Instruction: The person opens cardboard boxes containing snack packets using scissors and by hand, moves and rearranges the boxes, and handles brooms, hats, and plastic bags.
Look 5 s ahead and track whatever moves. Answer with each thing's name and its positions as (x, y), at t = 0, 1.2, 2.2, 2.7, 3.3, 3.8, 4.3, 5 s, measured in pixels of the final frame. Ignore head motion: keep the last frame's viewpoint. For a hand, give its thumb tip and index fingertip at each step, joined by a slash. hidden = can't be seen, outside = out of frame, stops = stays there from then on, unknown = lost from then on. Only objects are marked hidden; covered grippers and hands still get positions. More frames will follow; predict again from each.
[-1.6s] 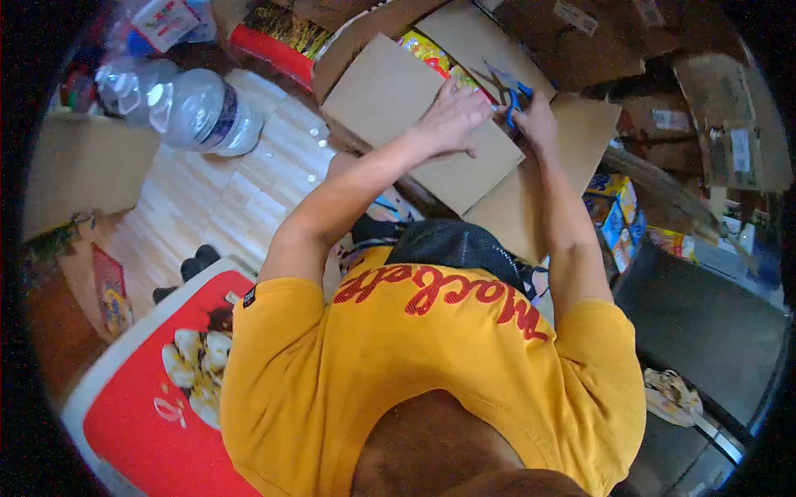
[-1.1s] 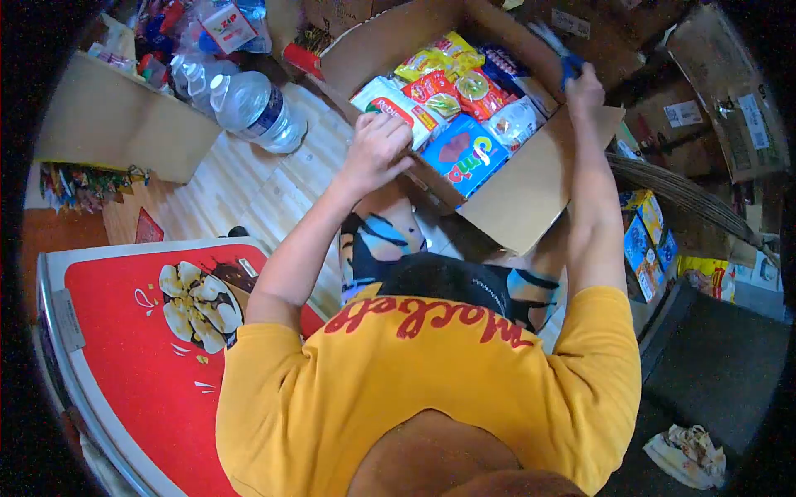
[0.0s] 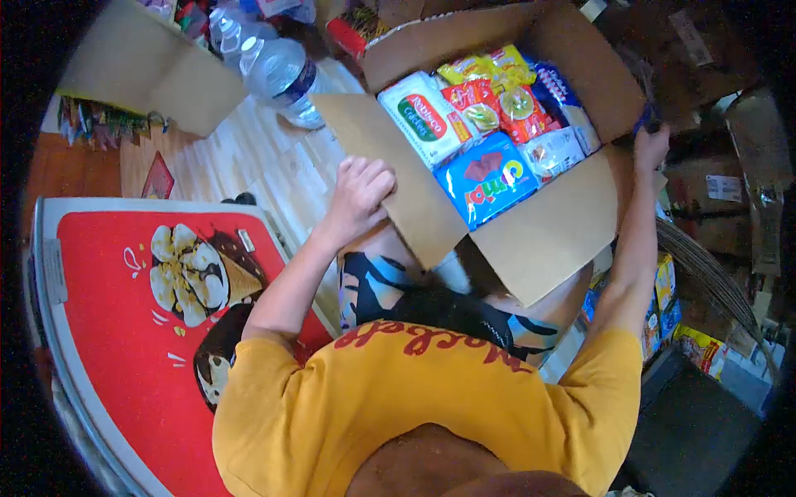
blue-handled scissors: (647, 109) (659, 144) (264, 147) (335, 188) (354, 190) (369, 192) (424, 194) (424, 203)
cardboard box of crackers and noodle packets: (485, 137) (507, 136) (498, 138) stops
white and red snack pack: (552, 153) (552, 153) (552, 153) (545, 153) (581, 136) (549, 152) (542, 152) (559, 148)
left hand: (390, 201)/(387, 188) (469, 201)/(475, 158) (252, 128)/(277, 103) (351, 161)/(367, 160) (376, 187)/(381, 195) (392, 192)/(394, 199) (452, 188)/(454, 145) (443, 206)/(440, 196)
right hand: (642, 122)/(657, 122) (648, 136)/(657, 143) (572, 188)/(571, 179) (555, 151)/(553, 135) (612, 138)/(605, 123) (575, 153)/(579, 141) (572, 134)/(574, 116) (485, 169)/(501, 156)

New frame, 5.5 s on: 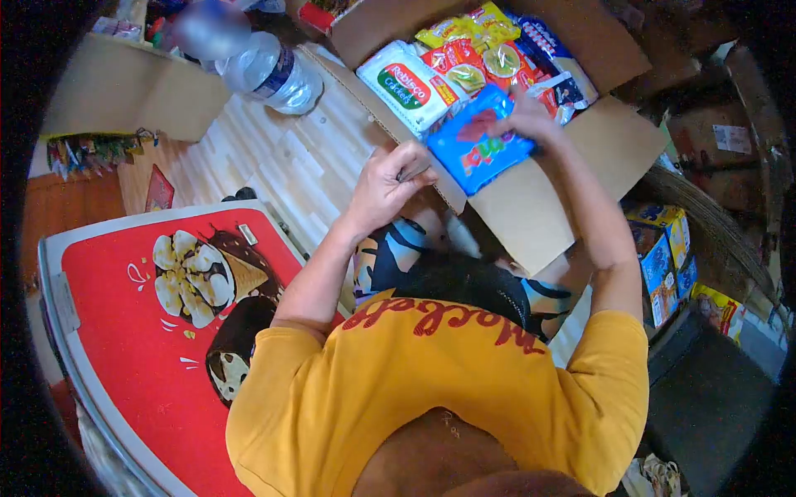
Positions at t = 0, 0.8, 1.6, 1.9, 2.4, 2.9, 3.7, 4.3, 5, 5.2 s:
blue-handled scissors: (402, 175) (424, 156) (439, 153) (448, 149) (374, 208) (385, 328) hidden (205, 15) hidden hidden
stick broom: (715, 221) (715, 221) (741, 241) (768, 241) hidden hidden hidden hidden hidden hidden
left hand: (422, 175)/(422, 165) (447, 162)/(437, 150) (456, 156)/(449, 138) (466, 155)/(453, 137) (373, 239)/(370, 215) (369, 391)/(352, 334) unknown
right hand: (494, 133)/(509, 85) (494, 124)/(506, 98) (743, 231)/(735, 238) (751, 218)/(740, 218) (782, 248)/(777, 255) unknown

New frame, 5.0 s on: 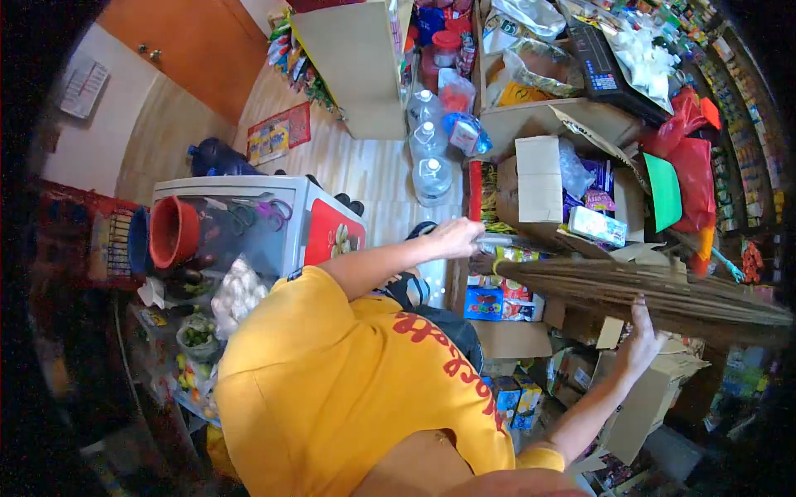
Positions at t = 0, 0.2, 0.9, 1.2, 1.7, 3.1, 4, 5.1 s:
blue-handled scissors: (485, 237) (455, 166) (387, 113) (382, 130) (385, 129) (463, 4) (484, 79) (506, 358)
stick broom: (634, 294) (638, 208) outside (445, 14) (460, 42) stops
left hand: (478, 246)/(475, 238) (452, 172)/(449, 168) (387, 117)/(382, 118) (383, 133)/(378, 135) (388, 132)/(382, 131) (479, 8)/outside (499, 75)/(495, 79) (522, 362)/(518, 359)
right hand: (638, 303)/(645, 294) (628, 185)/(641, 177) outside (430, 3)/(440, 2) (446, 12)/(451, 9) (492, 213)/(495, 211) (488, 282)/(487, 280) (499, 368)/(496, 354)

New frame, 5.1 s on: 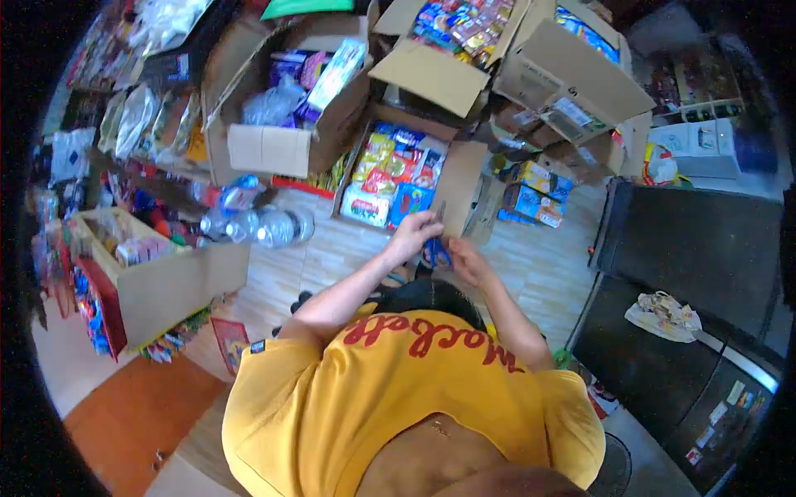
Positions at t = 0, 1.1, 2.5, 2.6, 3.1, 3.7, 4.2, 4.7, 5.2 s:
blue-handled scissors: (435, 239) (546, 252) (627, 225) (637, 220) (625, 209) (629, 209) (640, 213) (654, 172) (671, 151)
cardboard box of blue sachets: (572, 68) (572, 68) (589, 64) (585, 60) (578, 71) (597, 82) (578, 88) (558, 83) (551, 68)
left hand: (441, 228)/(437, 230) (545, 247)/(538, 246) (648, 103)/(606, 86) (643, 89)/(595, 79) (609, 118)/(599, 120) (609, 143)/(593, 127) (597, 131)/(598, 117) (596, 125)/(598, 118) (596, 124)/(596, 121)
right hand: (447, 247)/(435, 241) (550, 267)/(546, 261) (619, 219)/(615, 215) (628, 211)/(625, 206) (617, 203)/(614, 200) (620, 204)/(617, 201) (631, 207)/(630, 206) (648, 163)/(648, 166) (665, 145)/(665, 146)

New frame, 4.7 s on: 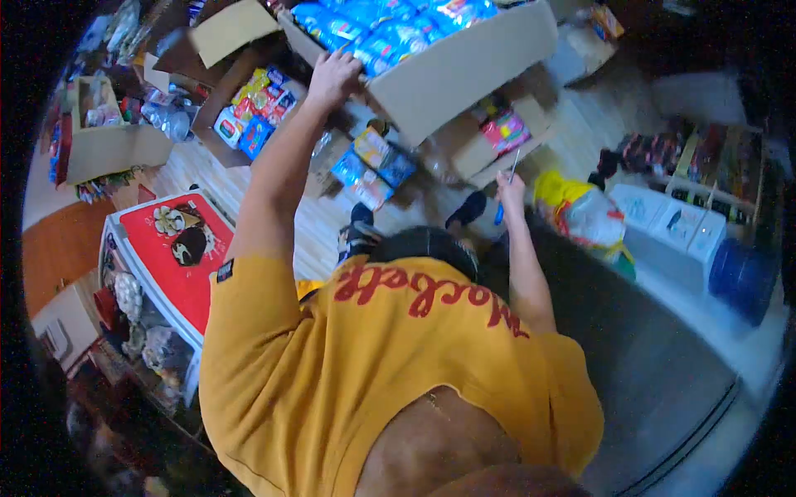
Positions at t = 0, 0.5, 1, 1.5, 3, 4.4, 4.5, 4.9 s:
blue-handled scissors: (507, 189) (573, 180) (578, 66) (551, 28) outside outside outside outside
cardboard box of blue sachets: (410, 43) (414, 22) (408, 18) (405, 20) (423, 12) (431, 27) stops
cardboard box of brown and green snack packs: (236, 31) (236, 31) (236, 31) (236, 31) (236, 31) outside stops
left hand: (354, 77)/(356, 68) (351, 75)/(351, 71) (355, 80)/(355, 80) (365, 77)/(364, 74) outside outside stops
right hand: (498, 171)/(500, 177) (561, 166)/(562, 168) (570, 47)/(566, 46) (537, 14)/(534, 10) outside outside outside outside

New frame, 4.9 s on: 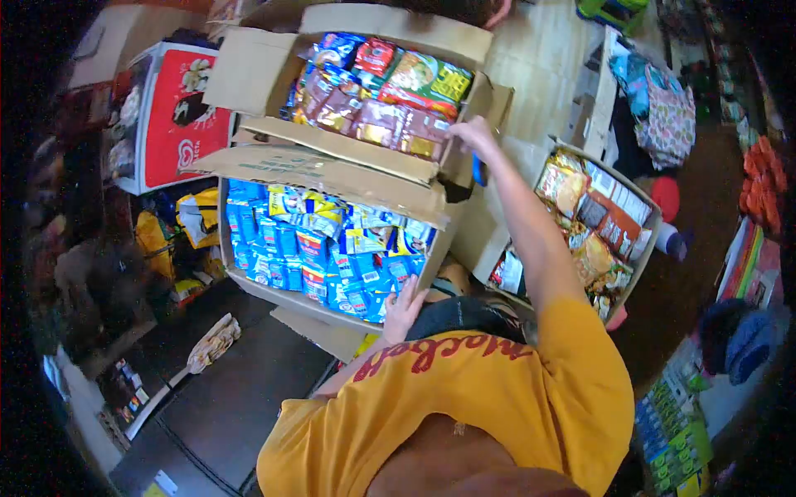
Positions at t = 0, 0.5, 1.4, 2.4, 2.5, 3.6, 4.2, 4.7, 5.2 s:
blue-handled scissors: (478, 162) (465, 133) (504, 182) hidden hidden hidden hidden hidden hidden
cardboard box of chip bags: (585, 234) (585, 234) (585, 234) (579, 235) (581, 237) (587, 187) (568, 194) (473, 226) (388, 212)
left hand: (416, 303)/(424, 288) (421, 310)/(423, 289) (411, 306)/(429, 286) (521, 220)/(521, 214) (523, 221)/(526, 215) (491, 272)/(500, 248) (482, 321)/(475, 297) (441, 369)/(424, 355) (392, 362)/(377, 347)
right hand: (447, 132)/(459, 137) (445, 98)/(450, 99) (485, 134)/(491, 139) (630, 291)/(636, 286) (633, 287)/(639, 280) (719, 244)/(714, 231) (724, 216)/(720, 197) (681, 149)/(658, 122) (456, 18)/(421, 8)

